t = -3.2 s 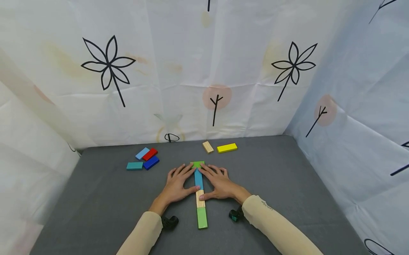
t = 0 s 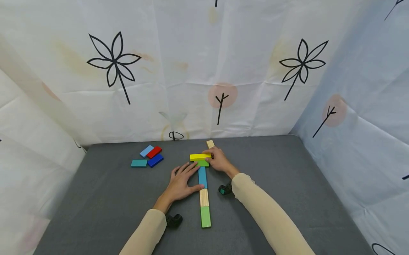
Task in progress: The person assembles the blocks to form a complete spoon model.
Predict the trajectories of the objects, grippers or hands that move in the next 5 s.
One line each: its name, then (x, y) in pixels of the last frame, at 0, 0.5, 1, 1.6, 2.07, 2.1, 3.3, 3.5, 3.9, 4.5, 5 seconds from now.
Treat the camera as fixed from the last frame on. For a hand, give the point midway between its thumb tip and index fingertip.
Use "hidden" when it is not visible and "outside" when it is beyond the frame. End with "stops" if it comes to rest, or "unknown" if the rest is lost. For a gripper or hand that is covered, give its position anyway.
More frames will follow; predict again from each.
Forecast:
right hand: (203, 156) (204, 157) (205, 156) (209, 147) stops

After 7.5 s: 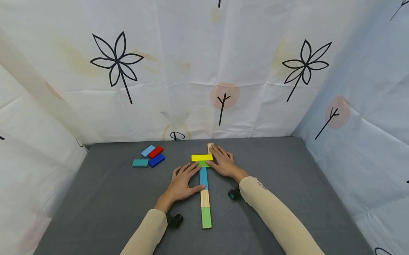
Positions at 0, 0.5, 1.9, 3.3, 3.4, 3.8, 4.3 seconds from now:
dark blue block: (157, 161) (157, 161) (159, 162) (166, 160) (167, 160) (168, 160) (181, 150)
left hand: (202, 176) (196, 170) (156, 162) (163, 160) (164, 160) (166, 161) (178, 151)

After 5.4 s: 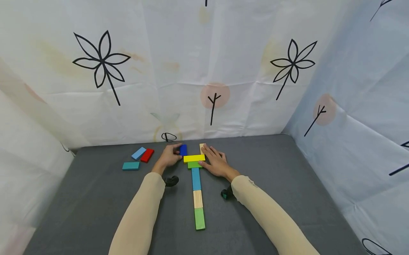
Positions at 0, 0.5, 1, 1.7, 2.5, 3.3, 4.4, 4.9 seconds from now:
left hand: (180, 150) (180, 150) (175, 150) (142, 152) (127, 164) (125, 168) (127, 169) (128, 170)

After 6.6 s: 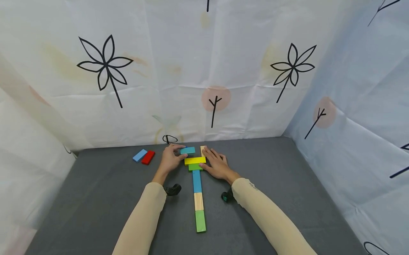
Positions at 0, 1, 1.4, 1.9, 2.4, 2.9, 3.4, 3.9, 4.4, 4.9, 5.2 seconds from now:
left hand: (185, 152) (191, 153) (191, 153) (192, 152) (191, 154) (190, 154) (185, 152) (163, 152) (144, 157) stops

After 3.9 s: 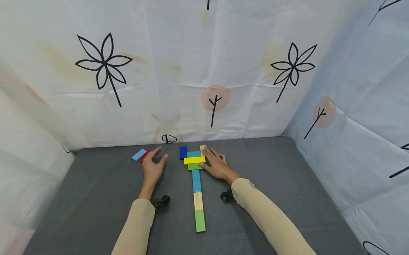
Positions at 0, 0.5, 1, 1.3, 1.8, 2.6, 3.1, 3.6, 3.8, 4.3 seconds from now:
red block: (146, 155) (146, 155) (148, 156) (148, 156) (159, 152) (191, 146) (193, 147) stops
left hand: (162, 152) (143, 157) (145, 157) (144, 158) (156, 152) (188, 146) stops

